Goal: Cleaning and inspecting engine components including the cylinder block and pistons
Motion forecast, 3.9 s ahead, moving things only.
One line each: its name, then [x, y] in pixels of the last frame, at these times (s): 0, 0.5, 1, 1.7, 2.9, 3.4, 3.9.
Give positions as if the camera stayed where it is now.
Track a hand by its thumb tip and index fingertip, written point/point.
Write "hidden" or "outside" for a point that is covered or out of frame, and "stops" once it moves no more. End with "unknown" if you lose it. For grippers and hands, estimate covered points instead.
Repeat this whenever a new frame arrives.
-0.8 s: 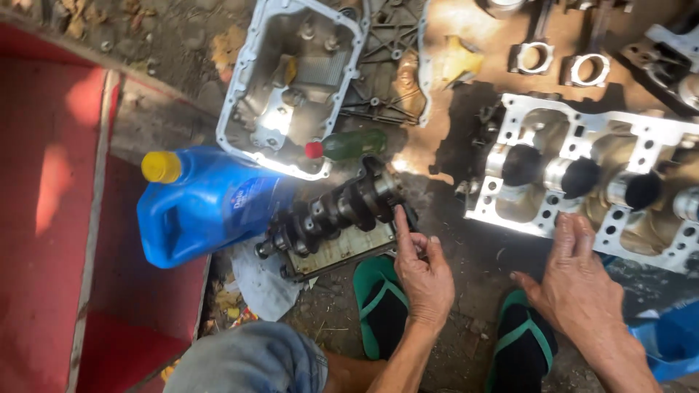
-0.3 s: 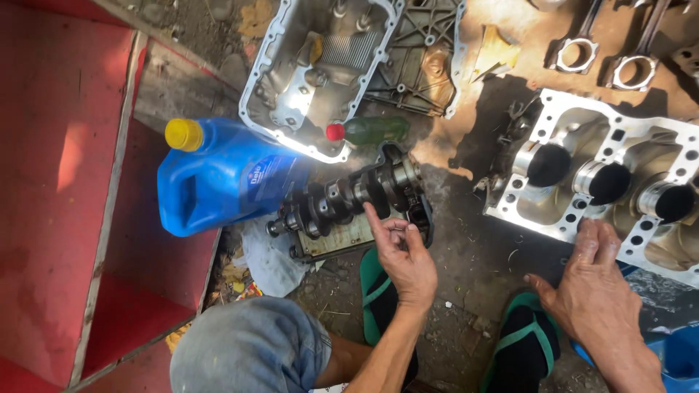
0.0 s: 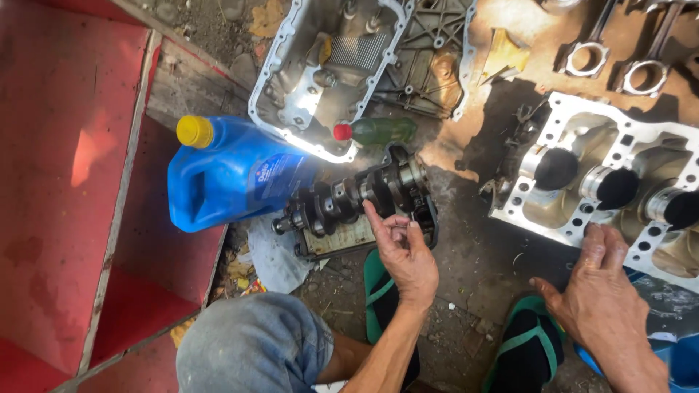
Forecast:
left hand: [414, 227]/[367, 202] [436, 232]/[388, 195] [491, 243]/[451, 211] [653, 366]/[673, 349] [640, 141]/[669, 97] [547, 33]/outside [536, 33]/outside
right hand: [540, 283]/[600, 225] [545, 282]/[609, 220] [576, 286]/[620, 228] outside [684, 310]/outside [650, 292]/[675, 289] [661, 288]/[678, 280]

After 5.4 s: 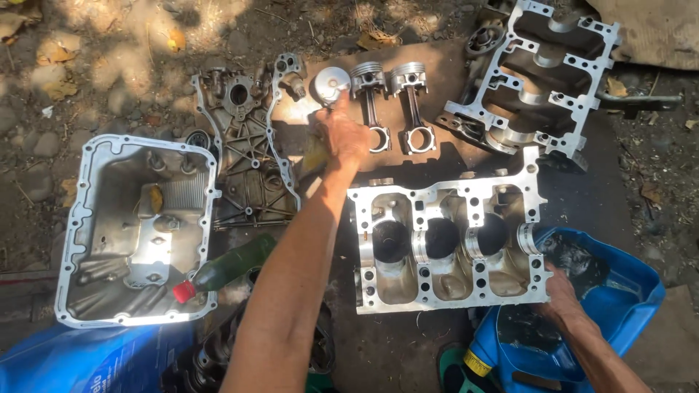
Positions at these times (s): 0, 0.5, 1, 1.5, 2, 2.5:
silver piston without connecting rod: [331, 85] [330, 117] stops
small dark scrubbing pad: hidden [581, 290] [564, 332] [488, 206] [529, 168] [490, 214]
left hand: [357, 120]/[344, 89] [339, 212]/[330, 188] [542, 344]/[543, 309] [359, 271]/[360, 251] [377, 259]/[360, 249] [387, 254]/[364, 247]
right hand: [517, 296]/[530, 265] [573, 302]/[577, 295] [556, 337]/[546, 308] [488, 212]/[470, 182] [507, 187]/[514, 174] [487, 203]/[494, 212]

